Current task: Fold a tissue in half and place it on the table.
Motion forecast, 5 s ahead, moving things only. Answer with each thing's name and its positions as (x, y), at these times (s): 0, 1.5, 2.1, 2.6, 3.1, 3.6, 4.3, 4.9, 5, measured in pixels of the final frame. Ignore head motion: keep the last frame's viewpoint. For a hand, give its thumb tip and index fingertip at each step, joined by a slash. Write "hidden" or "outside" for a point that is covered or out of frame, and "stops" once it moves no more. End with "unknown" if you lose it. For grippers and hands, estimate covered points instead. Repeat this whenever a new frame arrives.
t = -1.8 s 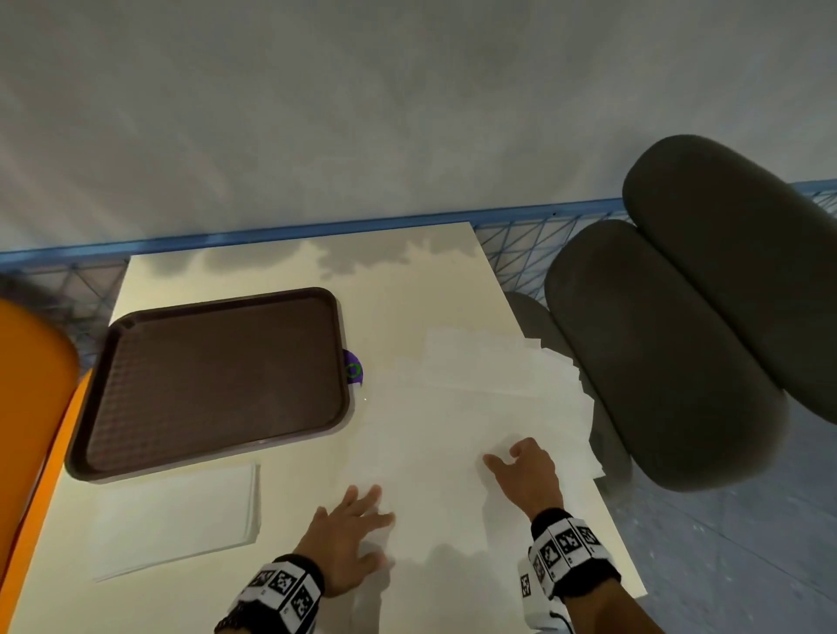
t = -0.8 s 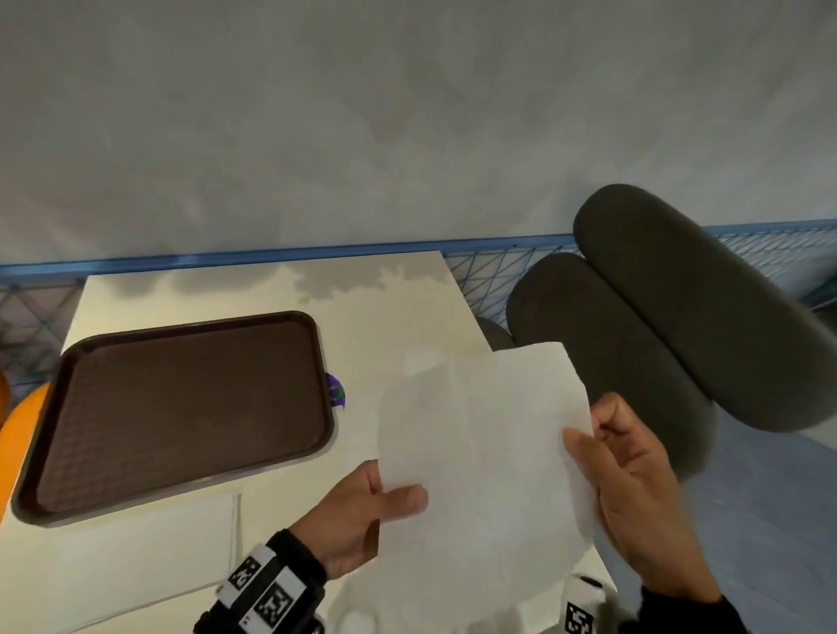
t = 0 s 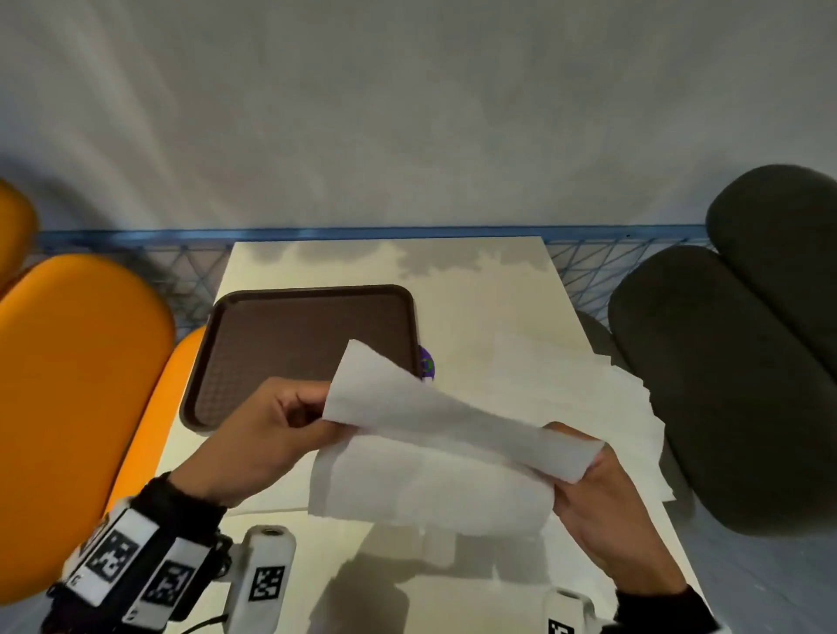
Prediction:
white paper tissue: (445, 451) (300, 512) (251, 504) (249, 469) (254, 471) (273, 470) stops
left hand: (352, 419)/(379, 409) (342, 497)/(345, 494) (222, 478)/(231, 484) (219, 461)/(199, 481) (223, 457)/(201, 469) (282, 508)/(262, 446) (456, 512)/(458, 464) (453, 494)/(454, 495) (456, 506)/(459, 489)
right hand: (516, 467)/(514, 450) (343, 517)/(347, 528) (307, 496)/(310, 501) (315, 463)/(318, 480) (321, 458)/(332, 463) (306, 483)/(309, 449) (566, 462)/(574, 472) (538, 482)/(553, 488) (535, 472)/(549, 478)

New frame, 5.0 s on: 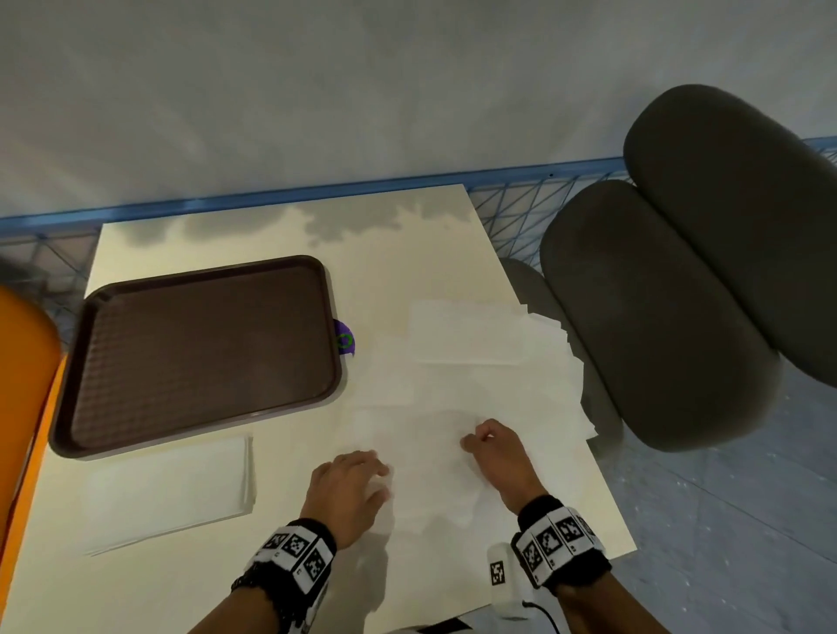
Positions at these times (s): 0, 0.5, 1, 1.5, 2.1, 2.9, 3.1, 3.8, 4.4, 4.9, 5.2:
white paper tissue: (425, 465) (433, 513) (408, 437) (379, 439) (302, 502) (163, 495) (226, 519) (128, 586) (152, 501) (168, 491) (164, 493)
left hand: (384, 485)/(388, 467) (372, 440)/(371, 428) (271, 397)/(320, 354) (331, 457)/(349, 422) (180, 458)/(210, 437) (212, 554)/(226, 413) (238, 488)/(244, 473) (0, 575)/(38, 488) (99, 500)/(95, 512) (107, 484)/(97, 507) (131, 475)/(110, 461)
right hand: (462, 438)/(475, 442) (451, 512)/(447, 503) (479, 443)/(466, 405) (444, 433)/(437, 424) (435, 455)/(410, 465) (252, 481)/(265, 496) (276, 479)/(280, 486) (160, 554)/(219, 563) (215, 474)/(217, 486) (231, 457)/(241, 476) (201, 465)/(212, 443)

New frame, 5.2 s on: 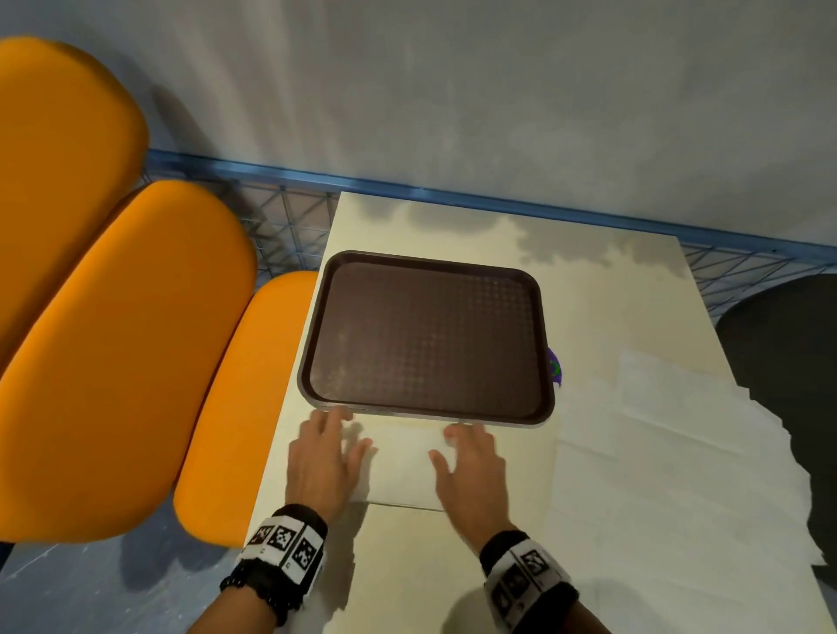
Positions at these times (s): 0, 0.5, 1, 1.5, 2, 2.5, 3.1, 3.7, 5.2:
white paper tissue: hidden hidden (621, 513) (619, 499) (661, 489) (654, 513) (636, 475) (695, 479) (720, 575)
left hand: (371, 441)/(356, 421) (472, 487)/(457, 434) (601, 555)/(588, 494) (593, 528)/(574, 496) (624, 504)/(624, 502) (633, 475)/(643, 514) (647, 472)/(649, 457) (572, 445)/(584, 411) (798, 580)/(775, 476)
right hand: (431, 452)/(441, 434) (496, 489)/(491, 478) (676, 485)/(693, 482) (655, 472)/(670, 474) (695, 506)/(678, 545) (666, 549)/(669, 538) (675, 523)/(625, 508) (835, 511)/(753, 454) (710, 526)/(680, 534)

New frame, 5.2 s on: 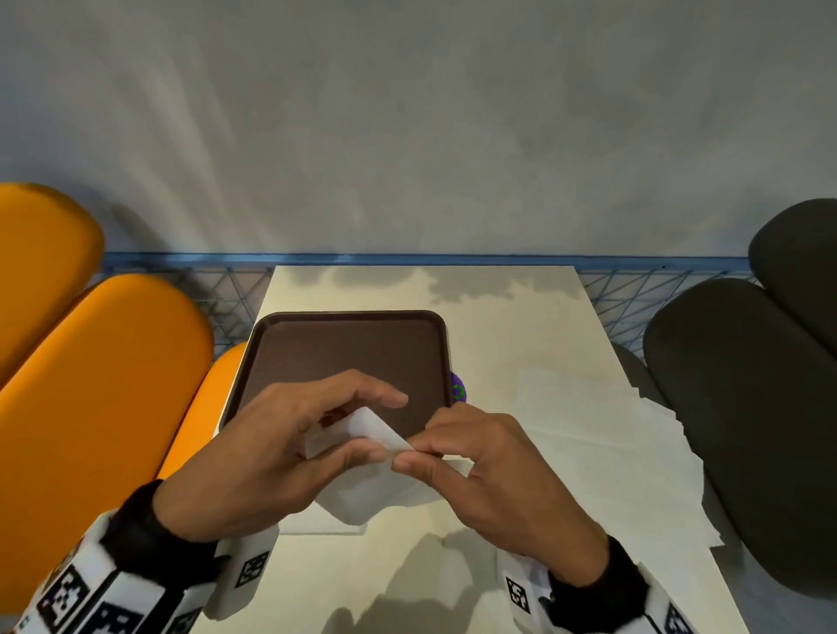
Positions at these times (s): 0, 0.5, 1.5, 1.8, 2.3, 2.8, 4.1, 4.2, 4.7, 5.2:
white paper tissue: (370, 473) (348, 480) (297, 503) (302, 495) stops
white paper tissue: (579, 418) (579, 418) (579, 418) (579, 418) (579, 418) (579, 418) (563, 432) (565, 430) (599, 428) (511, 474)
left hand: (397, 460)/(411, 401) (340, 425)/(343, 428) (252, 492)/(257, 499) (258, 482)/(241, 501) (257, 470)/(244, 461) (301, 511)/(284, 458) (504, 539)/(506, 501) (503, 540)/(501, 498) (538, 433)/(525, 432) (444, 446)/(464, 425)
right hand: (397, 451)/(397, 467) (493, 515)/(491, 516) (340, 496)/(341, 506) (348, 485)/(355, 502) (343, 465)/(351, 474) (312, 510)/(339, 460) (608, 428)/(620, 428) (613, 415)/(626, 424) (663, 416)/(648, 389) (593, 472)/(575, 453)

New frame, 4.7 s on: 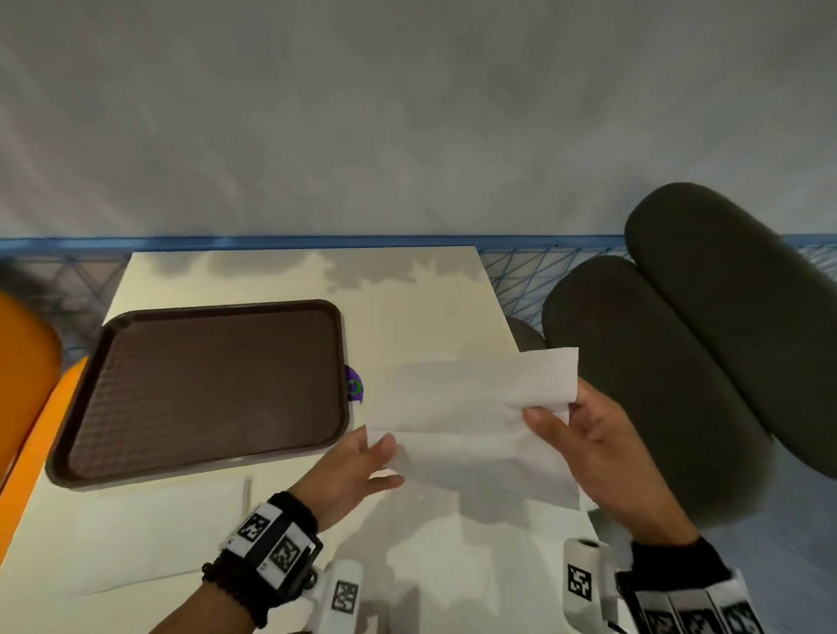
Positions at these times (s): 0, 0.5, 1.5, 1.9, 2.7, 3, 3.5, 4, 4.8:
white paper tissue: (473, 429) (360, 508) (109, 578) (116, 583) (93, 620) (130, 544) (161, 531) stops
left hand: (409, 444)/(410, 434) (289, 480)/(317, 449) (147, 574)/(163, 509) (117, 502)/(123, 505) (90, 585)/(103, 581) (82, 536)/(88, 544) (93, 521)/(83, 545) (163, 536)/(167, 486) (400, 560)/(406, 519)
right hand: (530, 413)/(517, 386) (447, 496)/(441, 465) (185, 520)/(210, 534) (279, 532)/(295, 553) (132, 602)/(187, 599) (205, 526)/(198, 543) (228, 503)/(236, 519) (181, 540)/(200, 482) (524, 515)/(523, 524)

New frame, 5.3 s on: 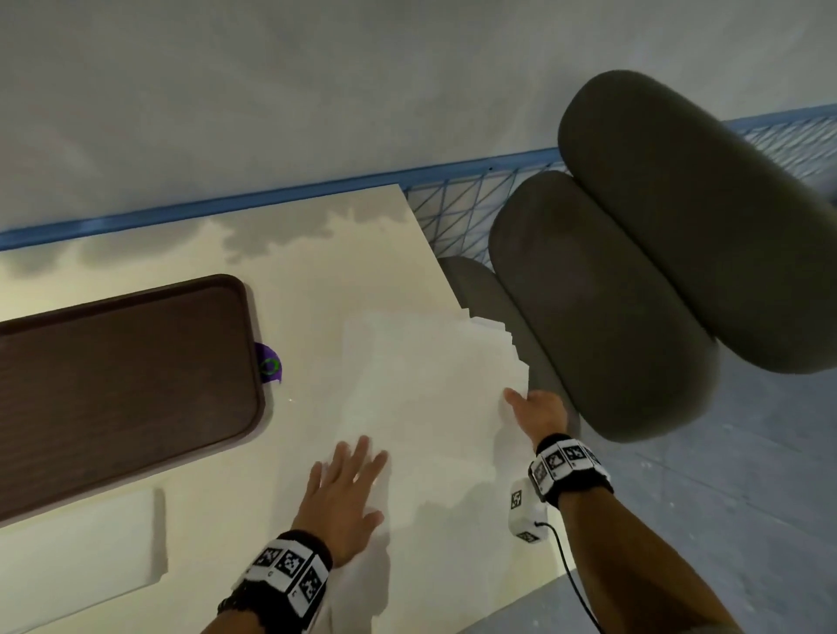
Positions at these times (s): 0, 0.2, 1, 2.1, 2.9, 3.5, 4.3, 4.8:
white paper tissue: (442, 412) (443, 410) (405, 477) (251, 555) outside outside outside outside
left hand: (381, 506)/(381, 446) (383, 509)/(384, 449) (338, 515)/(364, 472) (220, 531)/(258, 506) (82, 629)/(121, 608) outside outside outside
right hand: (509, 390)/(517, 411) (519, 384)/(523, 387) (462, 443)/(473, 439) (263, 504)/(289, 506) (244, 588)/(268, 610) outside outside outside

